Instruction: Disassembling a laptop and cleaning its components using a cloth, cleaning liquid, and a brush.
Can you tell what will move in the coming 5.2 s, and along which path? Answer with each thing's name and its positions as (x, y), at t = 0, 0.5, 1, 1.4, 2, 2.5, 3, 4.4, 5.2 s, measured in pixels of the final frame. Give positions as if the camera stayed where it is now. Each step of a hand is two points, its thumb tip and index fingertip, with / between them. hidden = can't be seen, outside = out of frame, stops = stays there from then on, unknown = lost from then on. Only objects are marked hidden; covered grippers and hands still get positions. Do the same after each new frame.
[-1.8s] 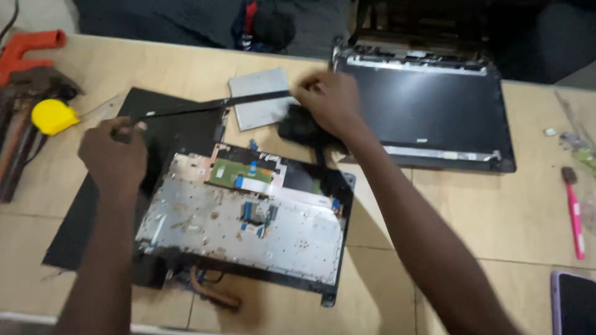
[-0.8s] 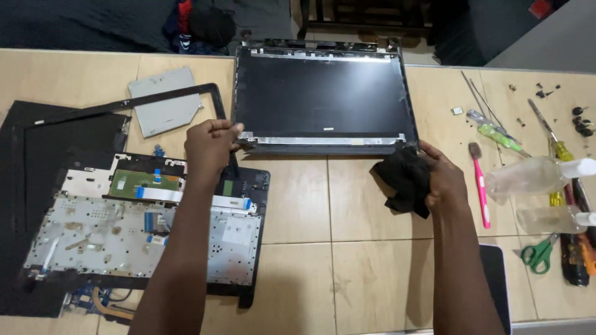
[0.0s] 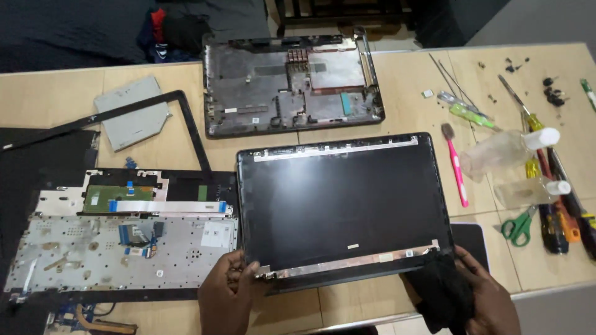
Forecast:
black cleaning cloth: (441, 293) (435, 289) (441, 291) (399, 303) (388, 281) (364, 266) (404, 176) (449, 172) (463, 176)
smartphone in purple case: (470, 244) (470, 244) (470, 244) (470, 244) (487, 254) (499, 256) stops
small clear bottle with white cap: (528, 193) (528, 193) (528, 193) (528, 193) (528, 193) (528, 193) (532, 195) (489, 207) (484, 206)
left hand: (254, 261)/(244, 252) (262, 258)/(254, 256) (259, 244)/(244, 248) outside/(422, 262) (394, 271)/(386, 244) (362, 253)/(357, 224) (403, 185)/(402, 166) (446, 170)/(440, 158) (457, 167)/(459, 161)
right hand: (454, 291)/(444, 260) (453, 256)/(459, 243) (455, 246)/(456, 243) (415, 272)/(407, 262) (459, 265)/(510, 252) (494, 233)/(541, 228) (525, 195)/(538, 197) (480, 214)/(495, 194) (486, 214)/(495, 193)

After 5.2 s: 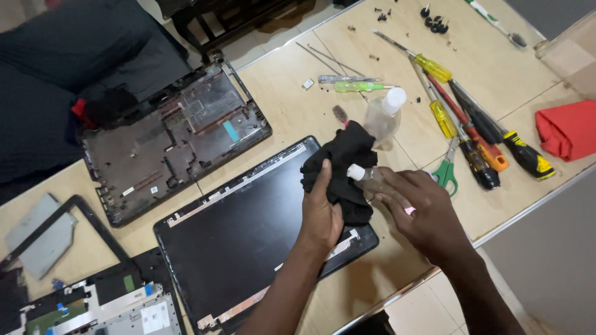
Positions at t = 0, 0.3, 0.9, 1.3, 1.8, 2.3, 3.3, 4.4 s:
black cleaning cloth: (343, 167) (344, 169) (345, 163) (340, 179) (332, 202) (297, 274) (261, 213) (160, 263)
small clear bottle with white cap: (377, 186) (372, 186) (378, 185) (425, 150) (429, 119) (439, 126) stops
left hand: (331, 162)/(335, 152) (338, 163)/(340, 156) (328, 155)/(330, 148) (311, 157)/(331, 151) (295, 175)/(313, 176) (296, 280)/(270, 259) (248, 301)/(213, 275) outside/(233, 305)
right hand: (380, 196)/(378, 171) (378, 196)/(374, 174) (381, 203)/(384, 177) (425, 171)/(445, 152) (424, 135)/(449, 119) (309, 290)/(307, 261) (252, 223)/(243, 209) (168, 269)/(143, 259)

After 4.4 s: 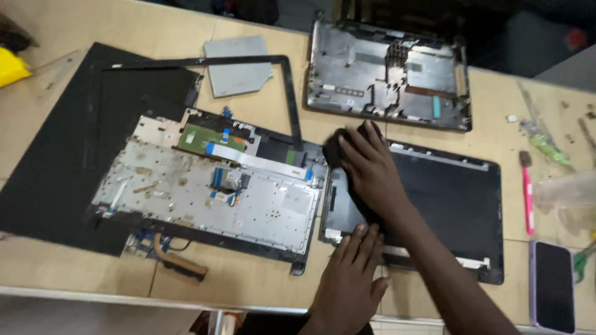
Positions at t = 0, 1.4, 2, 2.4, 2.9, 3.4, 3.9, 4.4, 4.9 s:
black cleaning cloth: (346, 158) (351, 196) (369, 223) (391, 231) (492, 221) (446, 191) (429, 184) (450, 211) (459, 165)
left hand: (395, 276)/(384, 233) (389, 280)/(385, 244) (344, 259)/(343, 214) (350, 257)/(343, 215) (357, 255)/(348, 214) (359, 256)/(348, 215) (353, 259)/(348, 217) (367, 253)/(362, 176) (358, 244)/(355, 170)
right hand: (345, 167)/(340, 144) (332, 214)/(337, 180) (352, 250)/(350, 230) (373, 262)/(377, 238) (466, 211)/(470, 199) (415, 190)/(428, 166) (401, 181)/(400, 165) (430, 212)/(434, 192) (442, 191)/(427, 166)

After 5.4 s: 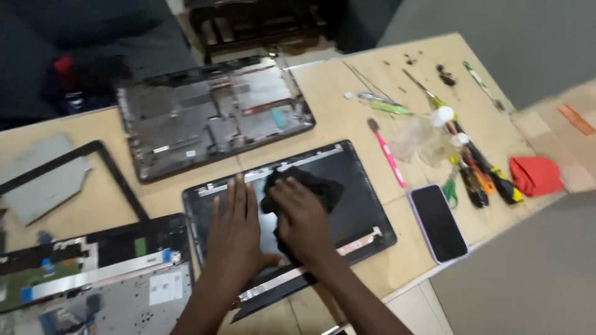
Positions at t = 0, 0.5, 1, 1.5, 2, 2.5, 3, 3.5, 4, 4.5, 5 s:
black cleaning cloth: (305, 191) (359, 160) (360, 176) (324, 209) (378, 194) (370, 209) (373, 240) (402, 266) (382, 312) (384, 292) (386, 276)
HP laptop lid with screen: (291, 221) (291, 221) (291, 221) (291, 221) (291, 221) (291, 221) (291, 221) (291, 221) (296, 218) (308, 180) (376, 183)
left hand: (284, 264)/(245, 186) (289, 264)/(254, 177) (286, 265)/(255, 177) (286, 259)/(255, 175) (297, 256)/(268, 169) (334, 245)/(326, 165) (329, 240)/(320, 163) (326, 245)/(321, 165) (298, 154)/(295, 152) (294, 109)/(295, 119) (257, 104)/(282, 99)
right hand: (284, 208)/(272, 195) (339, 183)/(340, 149) (337, 193)/(334, 160) (314, 220)/(308, 193) (381, 195)/(368, 176) (371, 215)/(354, 197) (362, 259)/(354, 228) (410, 271)/(400, 246) (393, 291)/(382, 282) unknown

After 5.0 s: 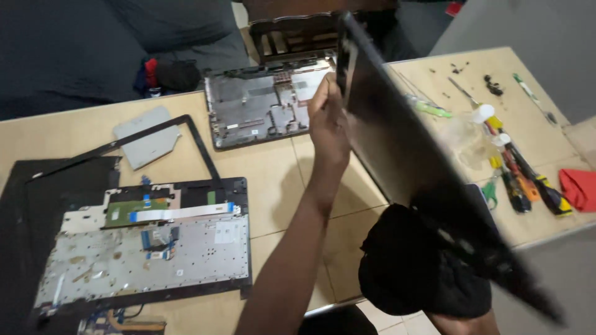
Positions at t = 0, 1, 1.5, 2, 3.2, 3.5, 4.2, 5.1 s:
black cleaning cloth: (419, 265) (353, 243) (312, 229) (302, 213) (312, 220) (310, 211) (283, 243) (326, 254)
HP laptop lid with screen: (419, 163) (343, 205) (332, 203) stops
left hand: (336, 81)/(354, 80) (289, 260)/(284, 241) (304, 275)/(256, 241) (312, 276)/(293, 248) (296, 281)/(291, 252) (255, 213)/(260, 187) (246, 198)/(272, 181) (278, 273)/(273, 200)

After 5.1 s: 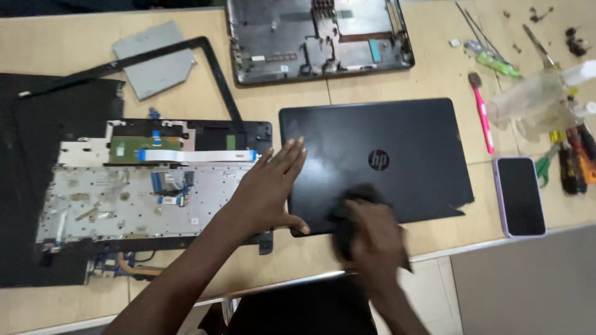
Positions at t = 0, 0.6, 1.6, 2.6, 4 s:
black cleaning cloth: (363, 221) (406, 235) (384, 209) (337, 159) (374, 121)
left hand: (302, 234)/(304, 154) (306, 240)/(306, 158) (306, 243)/(307, 159) (310, 246)/(308, 163) (325, 241)/(320, 186)
right hand: (355, 227)/(342, 216) (391, 239)/(386, 224) (401, 205)/(402, 193) (335, 172)/(325, 151) (355, 129)/(342, 113)

